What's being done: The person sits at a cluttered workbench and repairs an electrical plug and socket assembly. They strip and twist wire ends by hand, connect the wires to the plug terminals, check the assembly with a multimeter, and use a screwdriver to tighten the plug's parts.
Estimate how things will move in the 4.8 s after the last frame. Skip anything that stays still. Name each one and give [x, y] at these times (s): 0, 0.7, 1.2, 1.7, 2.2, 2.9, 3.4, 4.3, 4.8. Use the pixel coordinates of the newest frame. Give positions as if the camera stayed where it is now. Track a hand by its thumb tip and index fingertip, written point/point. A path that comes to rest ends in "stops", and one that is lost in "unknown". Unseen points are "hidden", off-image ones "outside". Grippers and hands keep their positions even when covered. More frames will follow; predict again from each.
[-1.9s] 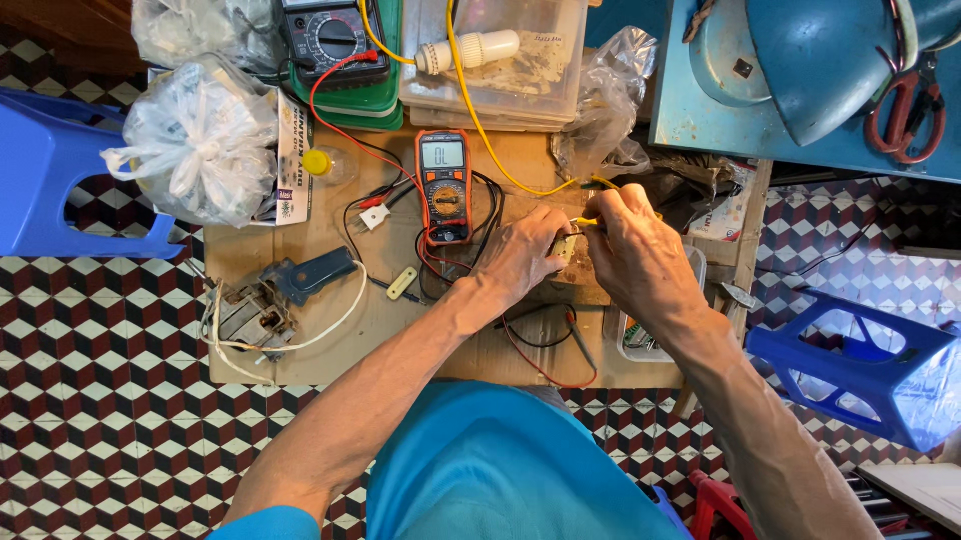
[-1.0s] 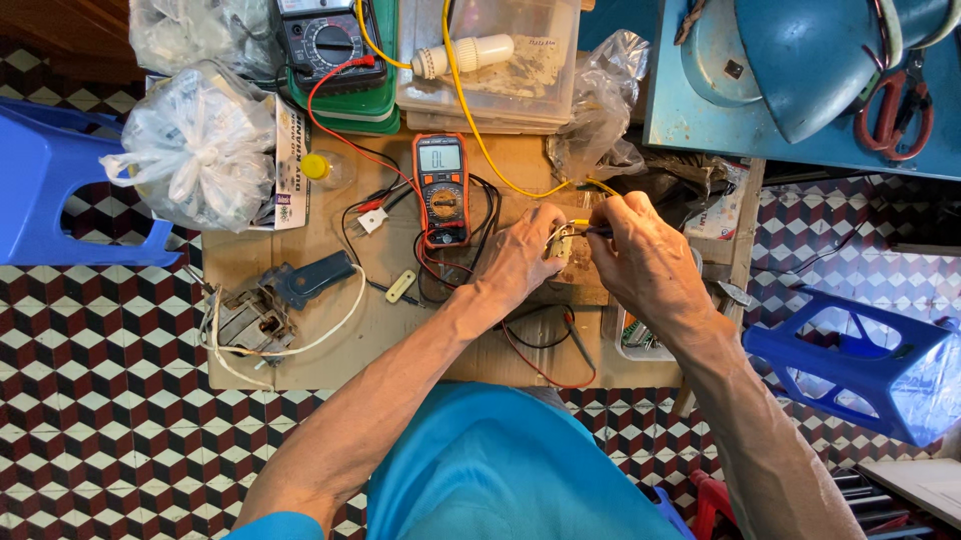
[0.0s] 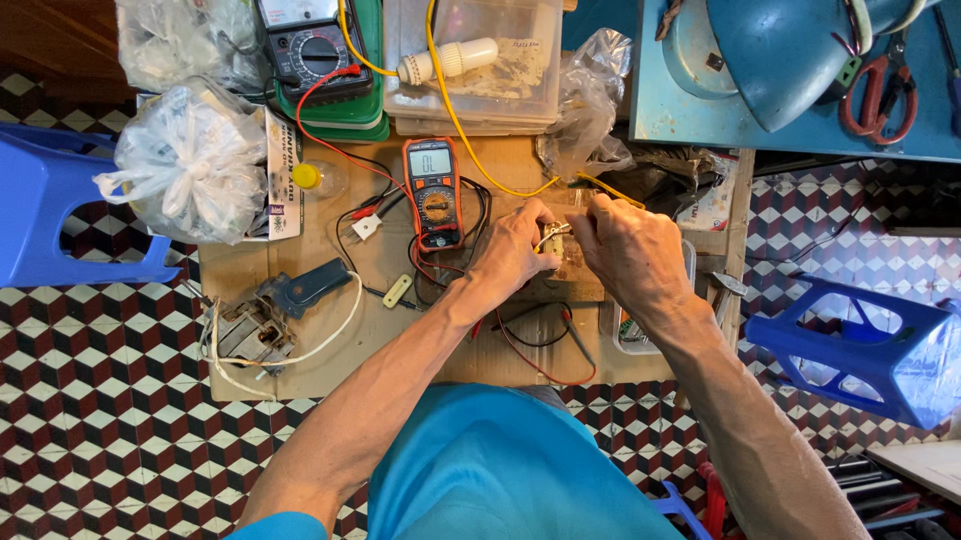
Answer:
cream socket wired to yellow cord and plug: [553, 243] [552, 244] [552, 243] [552, 244] [553, 249] [548, 250] [539, 244] [537, 233] [525, 224]
blue-handled screwdriver: hidden hidden hidden [580, 228] [596, 233] [617, 349] [575, 309] [582, 302] [582, 302]
left hand: [556, 262]/[545, 223] [557, 263]/[547, 224] [556, 263]/[545, 223] [556, 262]/[545, 224] [560, 265]/[544, 227] [551, 270]/[540, 233] [539, 260]/[533, 221] [538, 250]/[536, 213] [521, 242]/[518, 196]
right hand: [572, 220]/[596, 221] [571, 234]/[589, 226] [566, 228]/[592, 230] [567, 237]/[585, 233] [571, 231]/[598, 237] [620, 348]/[610, 328] [575, 310]/[586, 296] [572, 308]/[573, 305] [582, 228]/[571, 224]

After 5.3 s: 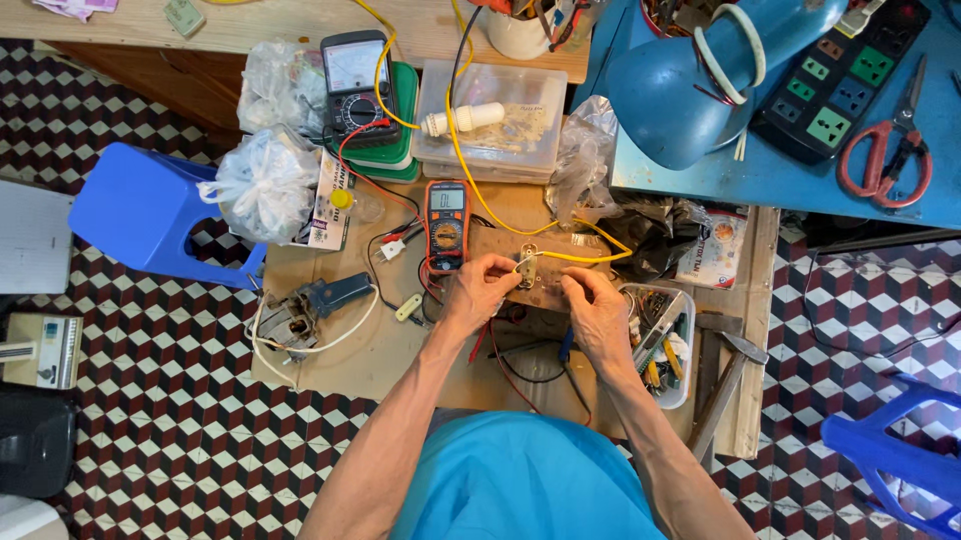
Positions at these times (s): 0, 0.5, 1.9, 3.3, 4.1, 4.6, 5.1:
cream socket wired to yellow cord and plug: [527, 267] [566, 274] [564, 312] [552, 299] [553, 296] [550, 313] [544, 307]
left hand: [519, 275]/[515, 267] [550, 286]/[547, 279] [559, 291]/[560, 282] [537, 290]/[544, 266] [543, 287]/[538, 257] [542, 312]/[558, 277] [543, 319]/[549, 293]
right hand: [567, 279]/[564, 272] [581, 291]/[596, 248] [589, 300]/[570, 287] [575, 296]/[566, 273] [573, 290]/[568, 292] [574, 298]/[568, 302] [566, 305]/[563, 306]

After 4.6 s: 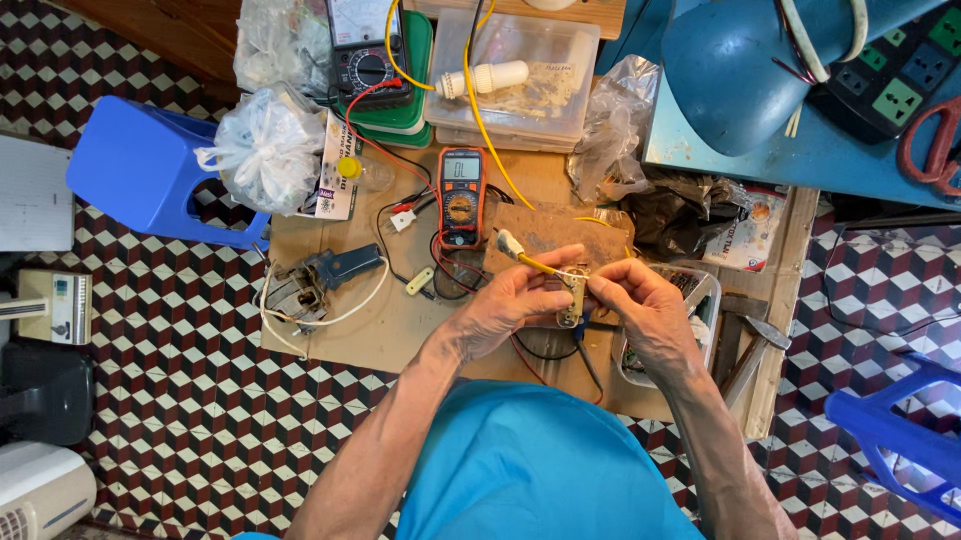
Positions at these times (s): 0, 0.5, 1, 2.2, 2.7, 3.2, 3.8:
left hand: [565, 298]/[582, 259] [564, 303]/[570, 274] [568, 298]/[573, 268] [542, 278]/[559, 266] [539, 280]/[554, 267] [551, 285]/[560, 267] [547, 283]/[557, 267]

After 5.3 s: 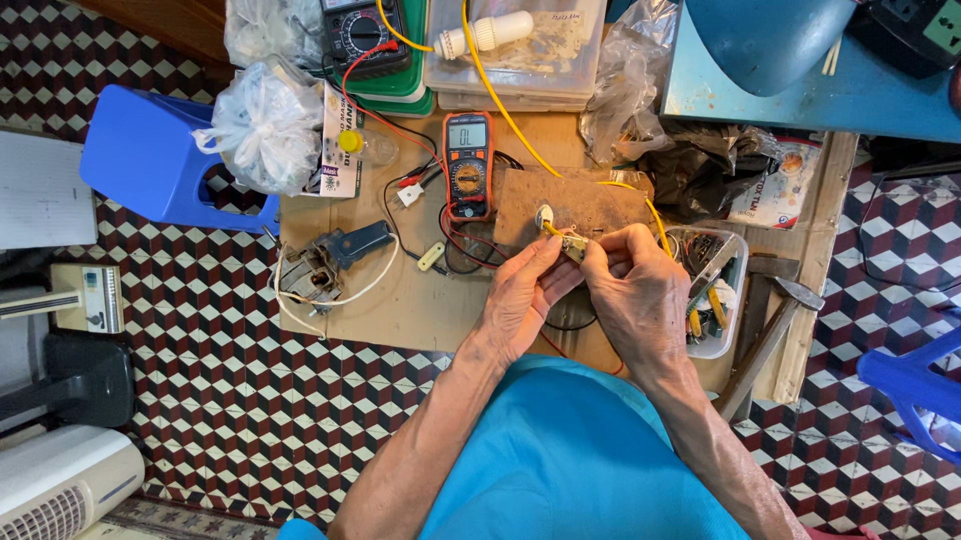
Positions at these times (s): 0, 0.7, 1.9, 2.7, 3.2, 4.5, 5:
cream socket wired to yellow cord and plug: [577, 249] [585, 250] [591, 234] stops
left hand: [549, 242]/[568, 234] [553, 242]/[566, 230] [565, 240]/[565, 210] [573, 241]/[573, 212] [574, 235]/[576, 212] [571, 236]/[563, 229] [569, 239]/[563, 230]
right hand: [592, 247]/[602, 252] [606, 255]/[609, 255] [612, 234]/[613, 238] [609, 227]/[612, 219] [609, 219]/[602, 209] [595, 254]/[602, 222] [591, 252]/[602, 228]

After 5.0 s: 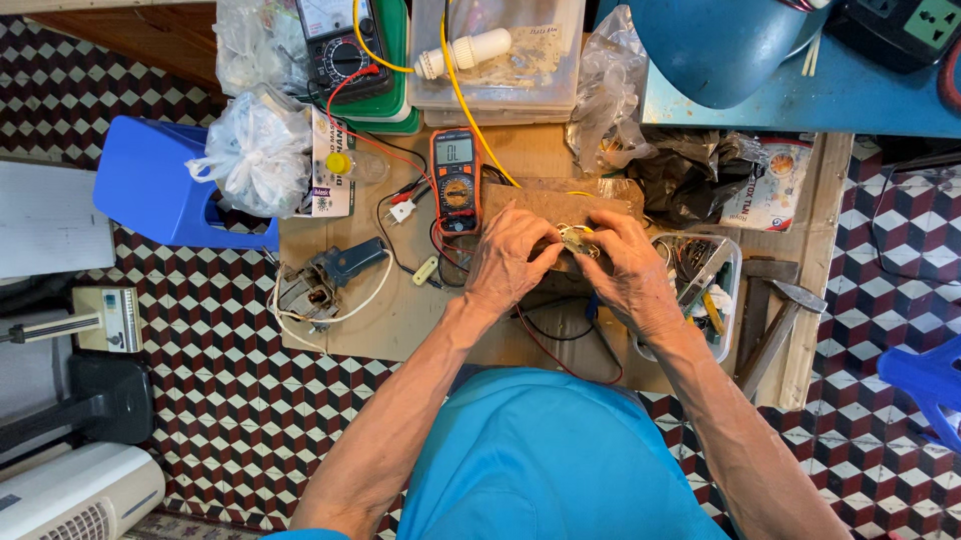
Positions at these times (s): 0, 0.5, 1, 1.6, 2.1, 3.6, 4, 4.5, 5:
cream socket wired to yellow cord and plug: [580, 243] [575, 244] [571, 248] [571, 247] [574, 243] [589, 248] [593, 240] [601, 235] [604, 235]
blue-handled screwdriver: [592, 309] hidden hidden hidden hidden hidden [658, 329] [612, 235] [599, 230]
left hand: [557, 248]/[549, 240] [553, 247]/[546, 242] [549, 253]/[544, 246] [547, 250]/[542, 246] [554, 245]/[546, 242] [566, 248]/[567, 228] [569, 235]/[576, 219] [572, 224]/[583, 210] [574, 226]/[583, 214]
right hand: [580, 261]/[589, 237] [575, 263]/[587, 243] [571, 264]/[584, 245] [571, 263]/[583, 245] [575, 262]/[588, 242] [593, 299]/[611, 295] [659, 338]/[668, 324] [618, 240]/[625, 222] [602, 239]/[603, 218]

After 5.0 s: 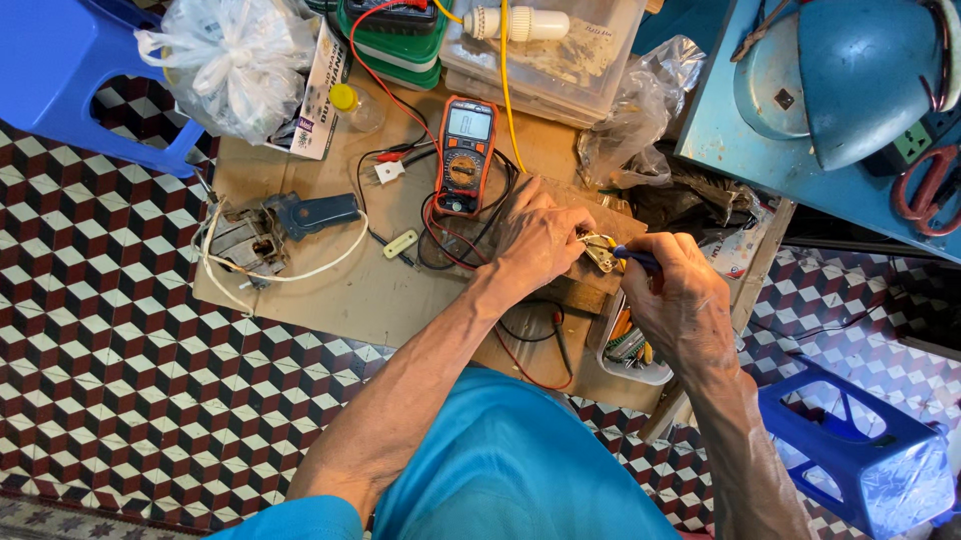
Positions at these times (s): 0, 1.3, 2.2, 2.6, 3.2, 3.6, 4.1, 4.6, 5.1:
blue-handled screwdriver: [634, 256] [607, 242] [615, 243] [612, 230] hidden hidden hidden hidden hidden
left hand: [573, 240]/[585, 231] [588, 250]/[600, 238] [587, 243]/[602, 231] [586, 243]/[601, 229] [575, 256]/[569, 246] [574, 248]/[568, 233] [581, 246]/[573, 232] [577, 237]/[569, 231] [568, 240]/[556, 239]
right hand: [627, 264]/[632, 245] [607, 253]/[620, 248] [628, 265]/[625, 247] [615, 241]/[626, 230] [599, 231]/[609, 221] [607, 233]/[611, 223] [612, 240]/[614, 230] [599, 233]/[600, 232] [597, 258]/[591, 246]

